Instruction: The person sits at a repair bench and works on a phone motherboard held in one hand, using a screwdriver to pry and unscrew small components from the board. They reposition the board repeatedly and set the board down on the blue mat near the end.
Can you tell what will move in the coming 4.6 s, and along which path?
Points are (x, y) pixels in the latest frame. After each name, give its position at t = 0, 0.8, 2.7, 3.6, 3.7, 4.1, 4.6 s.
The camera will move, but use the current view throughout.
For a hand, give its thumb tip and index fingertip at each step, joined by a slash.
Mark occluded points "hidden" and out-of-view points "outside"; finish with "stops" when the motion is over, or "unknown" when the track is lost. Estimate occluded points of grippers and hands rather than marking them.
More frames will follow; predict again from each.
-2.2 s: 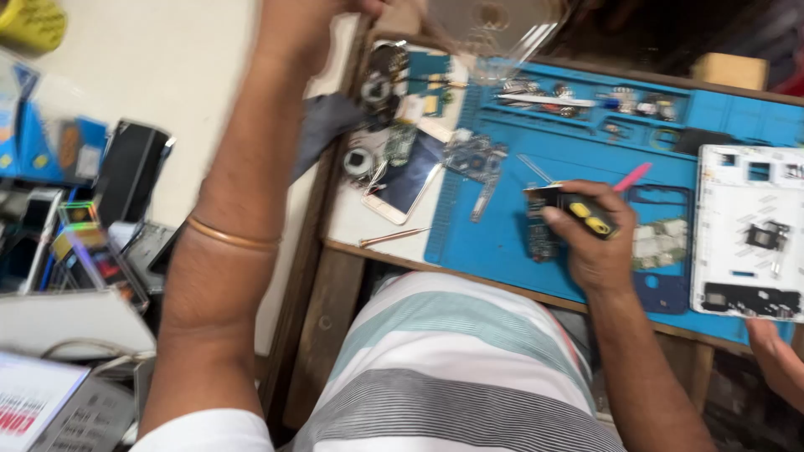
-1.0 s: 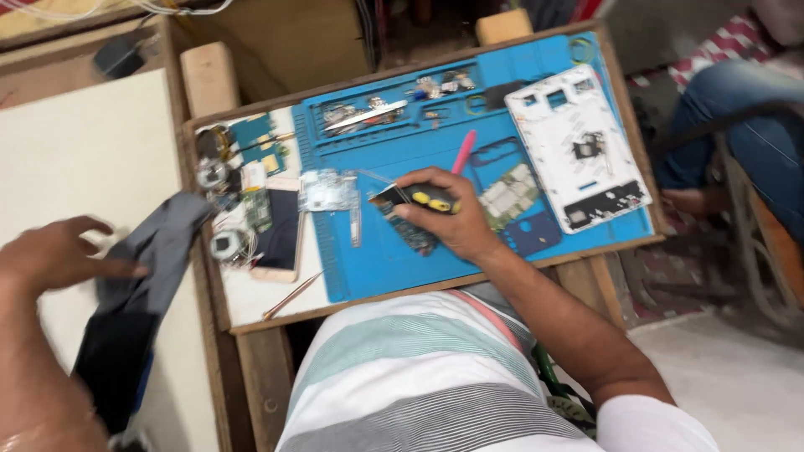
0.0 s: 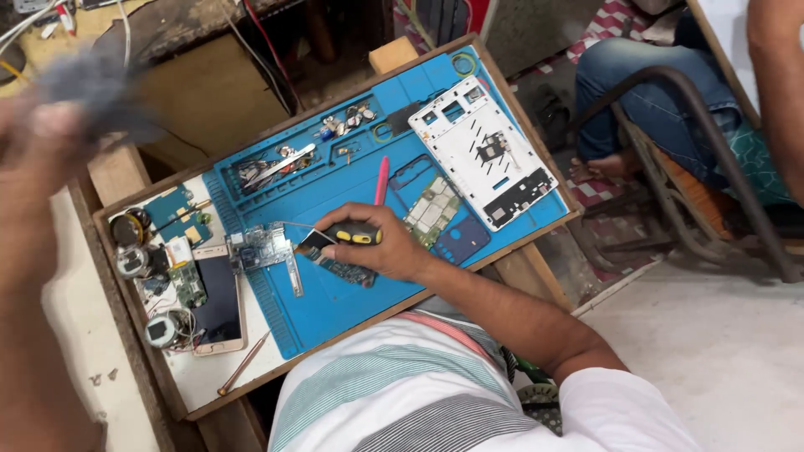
grey cloth: (303, 309) (546, 272) hidden hidden hidden hidden hidden
dark power bank with cable: hidden hidden hidden outside outside (143, 112) (344, 151)
black and yellow screwdriver: (347, 234) (321, 246) (407, 164) (392, 183) (390, 187) (371, 209) (353, 226)
teal phone motherboard with black patch: (334, 259) (309, 267) (386, 187) (373, 209) (371, 212) (356, 236) (339, 244)
right hand: (332, 257)/(321, 232) (308, 271)/(297, 249) (388, 177)/(394, 155) (374, 199)/(376, 172) (372, 202)/(372, 176) (357, 226)/(353, 203) (337, 243)/(329, 218)

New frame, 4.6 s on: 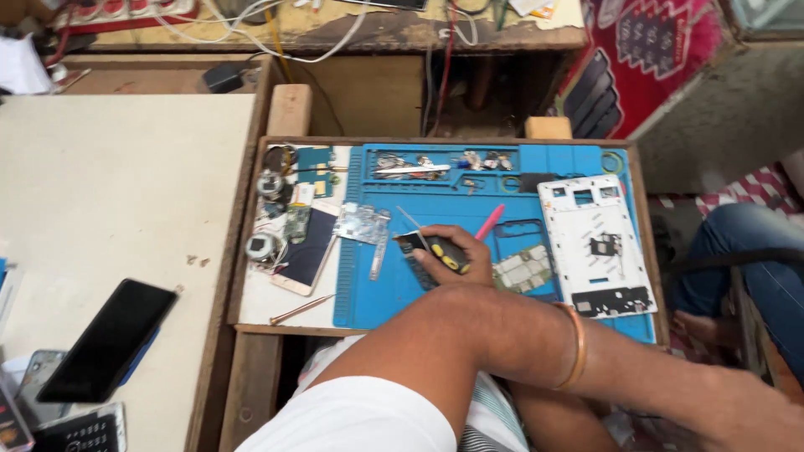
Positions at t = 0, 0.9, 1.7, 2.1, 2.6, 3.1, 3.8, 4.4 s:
dark power bank with cable: (468, 184) (704, 366) (695, 312) (730, 313) hidden hidden hidden hidden
black and yellow screwdriver: (437, 249) (426, 250) (432, 249) (440, 247) (476, 226) (472, 250) (497, 249) (543, 246)
teal phone motherboard with black patch: (417, 257) (403, 257) (405, 251) (415, 252) (452, 232) (442, 262) (409, 244) (411, 253)
left hand: outside outside (710, 404)/(764, 426) (739, 393)/(773, 401) (554, 317)/(570, 294) (436, 283)/(437, 223) (407, 253)/(385, 191) (407, 256)/(388, 194)
right hand: (416, 255)/(421, 231) (403, 258)/(407, 235) (407, 256)/(411, 233) (417, 253)/(422, 231) (471, 233)/(473, 210) (449, 255)/(459, 233) (481, 247)/(490, 231) (527, 242)/(539, 230)

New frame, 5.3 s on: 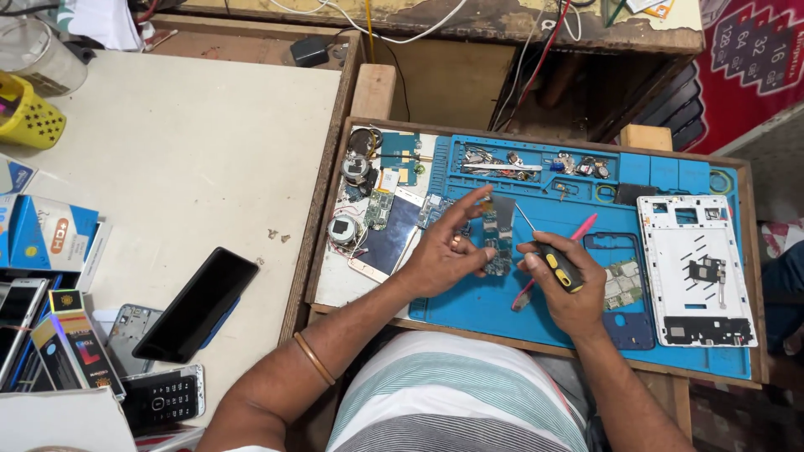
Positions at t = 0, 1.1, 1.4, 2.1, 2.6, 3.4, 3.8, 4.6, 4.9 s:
black and yellow screwdriver: (550, 257) (544, 268) (542, 267) (533, 281) (536, 276) (540, 274) (555, 261) stops
teal phone motherboard with black patch: (498, 235) (503, 255) (503, 256) (486, 231) (489, 245) (486, 239) (484, 231) (494, 270) (496, 277)
left hand: (490, 253)/(484, 184) (482, 243)/(492, 216) (484, 238)/(493, 223) (465, 210)/(471, 202) (476, 223)/(482, 216) (469, 215)/(475, 210) (463, 206)/(470, 201) (492, 242)/(504, 235) (499, 254)/(509, 245)
right hand: (532, 259)/(536, 236) (518, 268)/(526, 246) (518, 269)/(524, 246) (518, 282)/(522, 255) (523, 275)/(523, 251) (524, 273)/(523, 253) (539, 261)/(543, 239) (528, 264)/(537, 241) (526, 266)/(536, 245)

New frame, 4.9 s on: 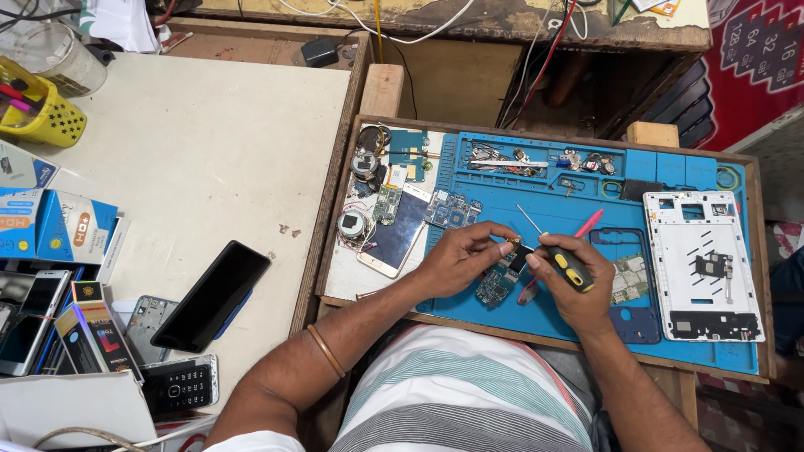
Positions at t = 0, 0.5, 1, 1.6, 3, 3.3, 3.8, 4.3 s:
teal phone motherboard with black patch: (502, 274) (507, 278) (516, 287) (514, 261) stops
left hand: (506, 250)/(516, 242) (509, 253)/(513, 249) (513, 263)/(514, 267) (509, 252)/(521, 250) (503, 250)/(508, 241) (504, 250)/(507, 237) (500, 243)/(507, 239) (498, 242)/(502, 242)
right hand: (533, 262)/(542, 241) (537, 260)/(546, 240) (538, 265)/(543, 244) (546, 251)/(554, 232) (530, 263)/(541, 231) stops

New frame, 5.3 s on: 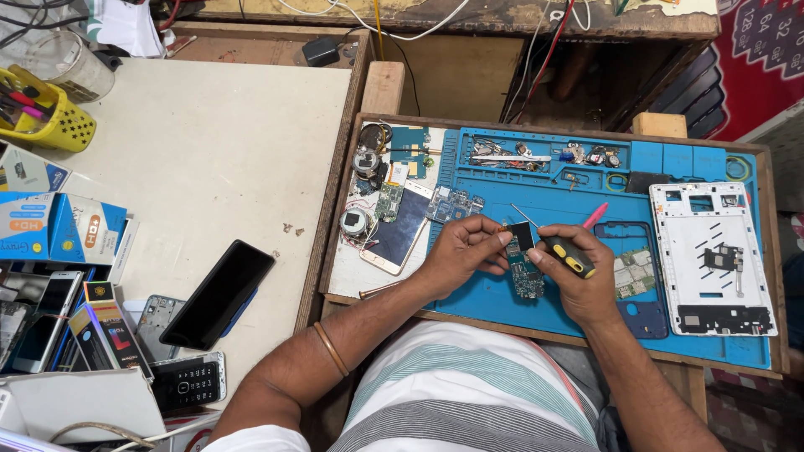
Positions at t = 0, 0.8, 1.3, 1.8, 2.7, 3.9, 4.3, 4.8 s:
black and yellow screwdriver: (559, 250) (572, 264) (557, 270) (566, 264) (565, 251) (554, 258) stops
teal phone motherboard with black patch: (524, 259) (506, 239) (503, 237) (498, 229) (518, 263) (521, 270) stops
left hand: (503, 237)/(507, 239) (483, 218)/(487, 218) (482, 215)/(486, 218) (477, 207)/(481, 210) (499, 238)/(506, 237) (506, 248)/(511, 247) stops
right hand: (536, 256)/(542, 233) (558, 263)/(557, 239) (541, 267)/(536, 251) (553, 259)/(545, 245) (542, 253)/(549, 227) (525, 264)/(529, 242) stops

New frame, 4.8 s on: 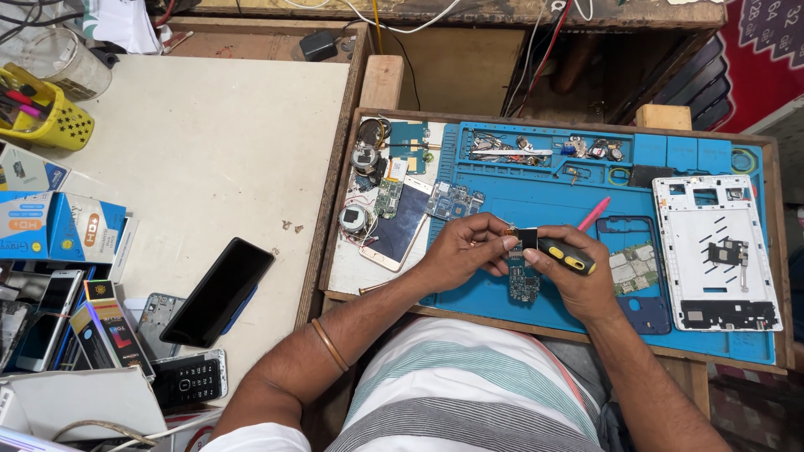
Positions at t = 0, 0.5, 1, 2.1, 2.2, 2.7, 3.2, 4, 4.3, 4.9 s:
black and yellow screwdriver: (555, 251) (566, 244) (581, 243) (564, 255) (566, 254) (561, 253) (556, 259) (561, 253) (550, 262) (544, 260)
teal phone motherboard with black patch: (524, 264) (514, 252) (501, 225) (499, 229) (496, 227) (491, 219) (487, 216) stops
left hand: (508, 241)/(512, 241) (494, 227)/(498, 227) (477, 205)/(480, 206) (478, 208)/(479, 210) (476, 206)/(477, 208) (468, 199)/(472, 201) (465, 196)/(469, 197) stops
right hand: (529, 255)/(531, 237) (545, 242)/(542, 226) (569, 242)/(565, 222) (546, 251)/(542, 235) (548, 252)/(544, 235) (547, 249)/(541, 234) (539, 260)/(534, 243) (544, 253)/(541, 236) (531, 262)/(529, 244) (524, 263)/(524, 244)

